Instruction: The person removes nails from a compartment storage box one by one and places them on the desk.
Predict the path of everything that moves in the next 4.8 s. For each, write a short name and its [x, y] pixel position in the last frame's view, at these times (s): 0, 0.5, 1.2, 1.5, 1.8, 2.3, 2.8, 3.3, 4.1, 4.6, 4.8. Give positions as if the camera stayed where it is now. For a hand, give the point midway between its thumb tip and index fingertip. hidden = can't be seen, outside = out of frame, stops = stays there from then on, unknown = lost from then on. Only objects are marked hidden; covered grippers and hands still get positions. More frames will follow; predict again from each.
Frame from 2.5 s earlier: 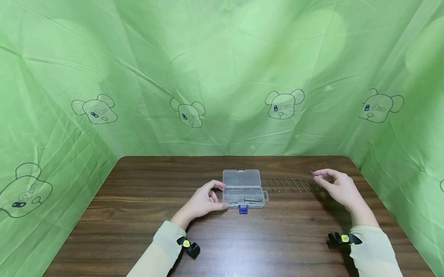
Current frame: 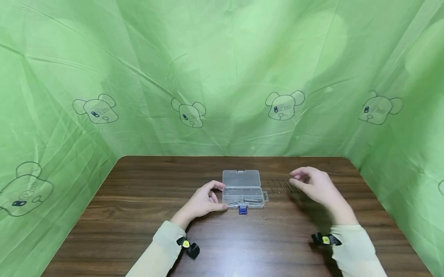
long metal nail: hidden hidden hidden hidden hidden hidden hidden [228, 192] [250, 185] [276, 184] [279, 188]
right hand: [290, 179] [236, 193] [228, 201] [228, 203] [228, 204] [229, 203] [227, 203] [225, 195] [247, 187] [276, 186] [279, 190]

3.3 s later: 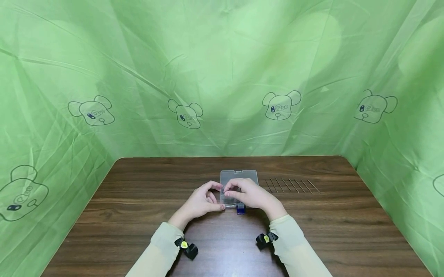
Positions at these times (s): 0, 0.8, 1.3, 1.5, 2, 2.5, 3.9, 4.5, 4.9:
long metal nail: [226, 192] [248, 186] [273, 183] [277, 188] [274, 200] [274, 202] [276, 206] stops
right hand: [224, 195] [245, 187] [274, 185] [277, 190] [274, 203] [275, 205] [247, 191] [228, 200] [227, 203]

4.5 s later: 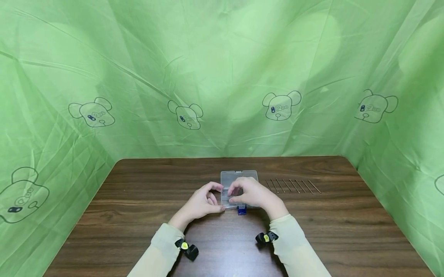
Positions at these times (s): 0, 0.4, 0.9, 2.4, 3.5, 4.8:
long metal nail: hidden hidden hidden [230, 190] [263, 184] [284, 204]
right hand: [229, 201] [228, 204] [227, 204] [228, 193] [263, 186] [282, 205]

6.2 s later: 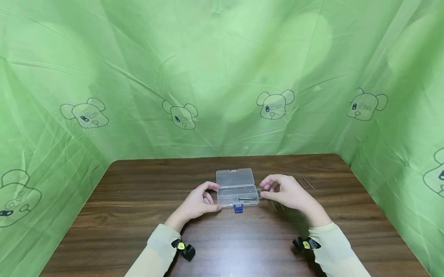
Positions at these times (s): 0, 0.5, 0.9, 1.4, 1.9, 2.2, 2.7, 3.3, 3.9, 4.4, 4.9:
long metal nail: hidden hidden hidden hidden hidden hidden hidden hidden [230, 185] [245, 181] [276, 182]
right hand: [262, 193] [235, 193] [225, 199] [225, 203] [224, 204] [224, 203] [225, 204] [226, 203] [227, 188] [244, 184] [276, 186]

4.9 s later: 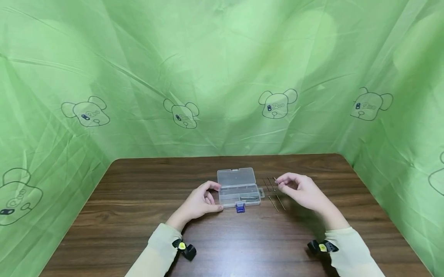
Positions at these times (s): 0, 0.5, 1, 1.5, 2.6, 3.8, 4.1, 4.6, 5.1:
long metal nail: [277, 182] [287, 191] [288, 199] [287, 199] [287, 200] hidden hidden hidden hidden
right hand: [278, 186] [286, 195] [288, 202] [286, 203] [285, 200] [247, 196] [249, 199] [247, 200] [245, 202]

